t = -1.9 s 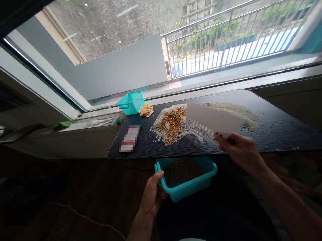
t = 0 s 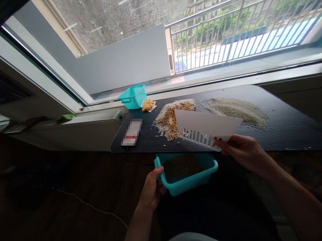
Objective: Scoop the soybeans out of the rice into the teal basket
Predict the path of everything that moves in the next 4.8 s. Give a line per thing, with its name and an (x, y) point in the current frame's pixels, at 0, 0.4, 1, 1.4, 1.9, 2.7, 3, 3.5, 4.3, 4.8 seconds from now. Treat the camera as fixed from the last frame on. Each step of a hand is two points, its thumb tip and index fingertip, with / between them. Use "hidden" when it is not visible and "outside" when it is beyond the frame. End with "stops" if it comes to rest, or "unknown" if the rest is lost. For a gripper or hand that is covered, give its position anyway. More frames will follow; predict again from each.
teal basket with beans: (186, 173) (172, 172) (171, 171) (192, 174) (193, 174) (192, 174) (190, 173) (189, 173) (188, 173) (185, 173)
white slotted plastic scraper: (204, 128) (181, 141) (181, 141) (209, 122) (213, 124) (207, 125) (201, 125) (196, 127) (210, 136) (199, 135)
left hand: (163, 166)/(160, 178) (151, 166)/(149, 179) (149, 167)/(146, 180) (166, 167)/(163, 179) (167, 167)/(164, 180) (166, 167)/(163, 179) (164, 166)/(161, 178) (164, 166)/(161, 178) (164, 166)/(160, 178) (161, 166)/(158, 179)
right hand: (215, 142)/(213, 142) (193, 151)/(190, 149) (193, 150)/(192, 151) (217, 136)/(217, 139) (221, 141)/(219, 139) (216, 138)/(214, 139) (210, 138)/(210, 140) (206, 139)/(207, 142) (221, 150)/(218, 148) (210, 149)/(208, 147)

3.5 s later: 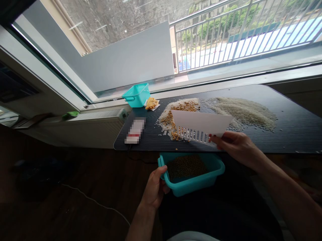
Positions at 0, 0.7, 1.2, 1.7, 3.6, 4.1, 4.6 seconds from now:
teal basket with beans: (191, 173) (191, 173) (187, 172) (178, 170) (197, 174) stops
white slotted plastic scraper: (200, 126) (215, 136) (204, 134) (181, 135) (209, 129) (209, 124) (209, 119)
left hand: (166, 165)/(163, 177) (166, 165)/(163, 176) (163, 165)/(160, 177) (155, 164)/(153, 176) (170, 167)/(167, 179) stops
right hand: (210, 138)/(211, 142) (226, 151)/(223, 148) (215, 149)/(212, 147) (193, 146)/(191, 146) (219, 143)/(221, 146) unknown

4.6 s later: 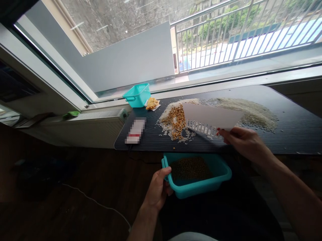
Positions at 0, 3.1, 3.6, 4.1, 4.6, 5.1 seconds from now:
white slotted plastic scraper: (210, 119) (202, 128) (204, 130) (204, 132) (202, 129) (198, 129)
right hand: (219, 131)/(219, 134) (213, 139)/(213, 142) (215, 141)/(215, 146) (215, 143)/(214, 146) (212, 140)/(212, 144) (209, 141)/(209, 144)

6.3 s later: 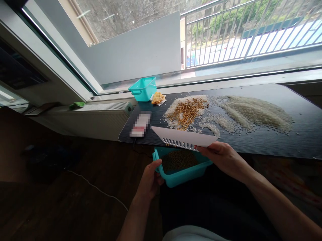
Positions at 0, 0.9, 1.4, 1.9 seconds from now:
teal basket with beans: (182, 167) (189, 168) stops
white slotted plastic scraper: (184, 138) (210, 135) (208, 136) (205, 137)
right hand: (197, 148)/(195, 151) (220, 150)/(216, 148) (220, 152)/(216, 151) (217, 153)/(213, 152)

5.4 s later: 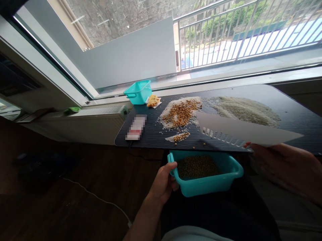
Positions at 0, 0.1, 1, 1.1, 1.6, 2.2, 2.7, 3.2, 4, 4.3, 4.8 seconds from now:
teal basket with beans: (204, 173) (204, 173) (188, 170) stops
white slotted plastic scraper: hidden hidden (195, 136) (192, 137) (198, 135) (199, 135) (196, 137) (202, 137) (197, 138) (206, 136) (205, 134)
left hand: (176, 162)/(172, 176) (176, 162)/(172, 175) (164, 162)/(160, 175) (162, 162)/(159, 175) (161, 162)/(158, 175) (162, 162)/(159, 175) stops

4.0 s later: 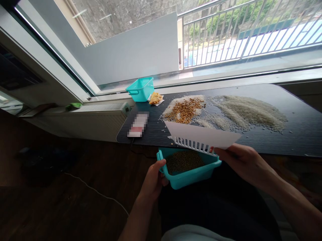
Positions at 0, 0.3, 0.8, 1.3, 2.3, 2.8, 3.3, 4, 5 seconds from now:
teal basket with beans: (189, 168) (189, 168) (189, 168) (187, 167) (197, 170) (196, 170) (196, 170) (197, 171) (199, 171)
white slotted plastic scraper: (201, 137) (210, 135) (209, 133) (212, 132) (217, 130) (213, 134) (211, 137) hidden (224, 131)
left hand: (165, 159)/(161, 172) (166, 159)/(162, 171) (166, 159)/(162, 170) (164, 159)/(160, 171) (171, 161)/(168, 172) (171, 160)/(167, 173) (170, 161)/(167, 173) (172, 161)/(168, 172) (173, 161)/(169, 174)
right hand: (214, 151)/(210, 150) (222, 152)/(218, 152) (219, 151)/(215, 151) unknown

